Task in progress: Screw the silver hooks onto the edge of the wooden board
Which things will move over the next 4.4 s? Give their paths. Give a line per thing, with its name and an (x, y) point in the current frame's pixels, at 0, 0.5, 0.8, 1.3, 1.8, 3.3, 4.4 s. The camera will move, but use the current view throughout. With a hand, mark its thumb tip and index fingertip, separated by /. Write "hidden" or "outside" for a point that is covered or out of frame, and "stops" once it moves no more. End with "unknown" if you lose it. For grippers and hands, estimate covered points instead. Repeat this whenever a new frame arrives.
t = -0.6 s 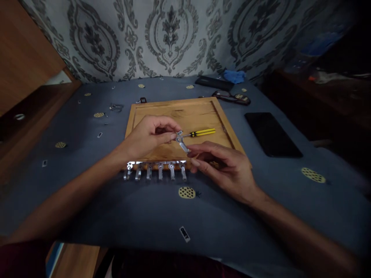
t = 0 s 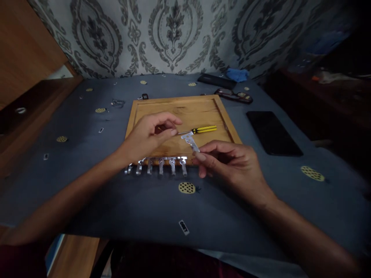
silver metal hook: (191, 141) (197, 162) (196, 162) (196, 162) (196, 162) (195, 164) (194, 166)
left hand: (177, 132)/(182, 127) (186, 161)/(196, 142) (189, 177)/(199, 149) (195, 179)/(200, 151) (194, 173)/(195, 149) stops
right hand: (193, 156)/(195, 158) (199, 169)/(199, 174) (198, 170)/(197, 177) (197, 170)/(196, 178) (199, 170)/(198, 181) (204, 169)/(198, 161) (204, 173)/(197, 172)

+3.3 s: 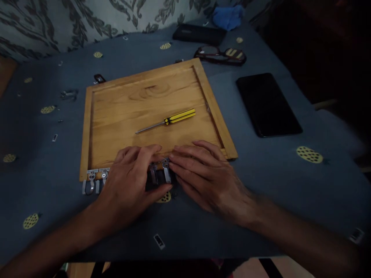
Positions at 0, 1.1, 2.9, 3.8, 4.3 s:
left hand: (165, 179)/(161, 150) (164, 178)/(162, 153) (173, 204)/(174, 175) (156, 183)/(151, 149) (153, 181)/(152, 150)
right hand: (175, 176)/(167, 166) (176, 180)/(169, 178) (171, 187)/(165, 178) (167, 182)/(167, 177) (168, 181)/(167, 179)

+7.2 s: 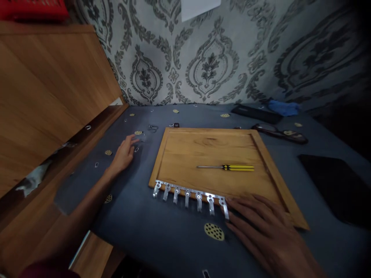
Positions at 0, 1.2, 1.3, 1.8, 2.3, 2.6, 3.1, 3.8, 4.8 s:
small screw: hidden hidden hidden hidden hidden (140, 141) (200, 180) (228, 200) (228, 199)
left hand: (140, 145)/(138, 137) (144, 141)/(141, 136) (145, 141)/(141, 136) (146, 140)/(143, 135) (145, 139)/(141, 133) (146, 137)/(141, 131) (203, 183)/(207, 159) (230, 202)/(238, 184) (232, 203)/(235, 186)
right hand: (234, 224)/(220, 215) (232, 222)/(219, 215) (231, 222)/(219, 215) (230, 220)/(223, 214) (231, 221)/(223, 216) (230, 220)/(224, 216) (229, 221)/(225, 215) (229, 220)/(226, 213) (232, 220)/(227, 213)

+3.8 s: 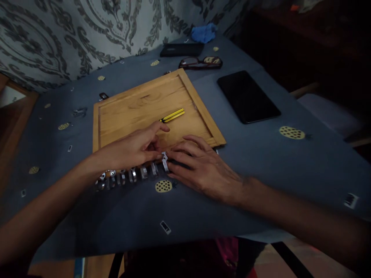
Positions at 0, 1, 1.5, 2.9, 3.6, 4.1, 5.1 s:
left hand: (164, 154)/(171, 133) (165, 155)/(170, 136) (167, 152)/(172, 137) (164, 153)/(163, 154) (157, 154)/(158, 144) (166, 173)/(160, 141) (166, 172)/(154, 145)

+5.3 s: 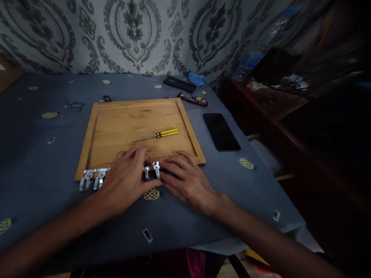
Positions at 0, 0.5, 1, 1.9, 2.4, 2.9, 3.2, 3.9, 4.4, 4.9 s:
yellow and black screwdriver: (161, 134) (161, 134) (161, 136) (179, 142) (170, 146) (167, 148) (157, 142) (156, 144) (165, 141) (161, 145)
right hand: (161, 180)/(157, 175) (169, 180)/(157, 175) (170, 139)/(166, 136) (196, 121)/(190, 124) (180, 131)/(178, 130) (170, 137)/(171, 136) (154, 137)/(150, 123) (150, 152)/(149, 137) (158, 138)/(168, 131) (150, 144)/(166, 138)

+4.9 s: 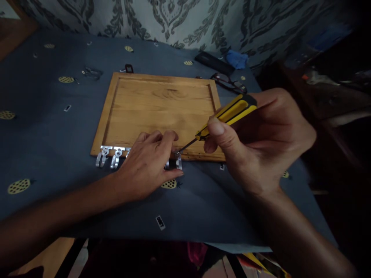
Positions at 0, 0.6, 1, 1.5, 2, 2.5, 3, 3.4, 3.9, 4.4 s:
yellow and black screwdriver: (209, 130) (207, 131) (206, 129) (202, 129) (226, 129) (211, 131) (209, 137) (213, 133) stops
right hand: (202, 125)/(227, 121) (193, 134)/(215, 109) (204, 123)/(207, 120) (196, 130)/(197, 118) (219, 114)/(248, 120) (194, 132)/(223, 129) (196, 139)/(216, 129) (202, 128)/(229, 127) (205, 122)/(232, 125) (203, 132)/(227, 127)

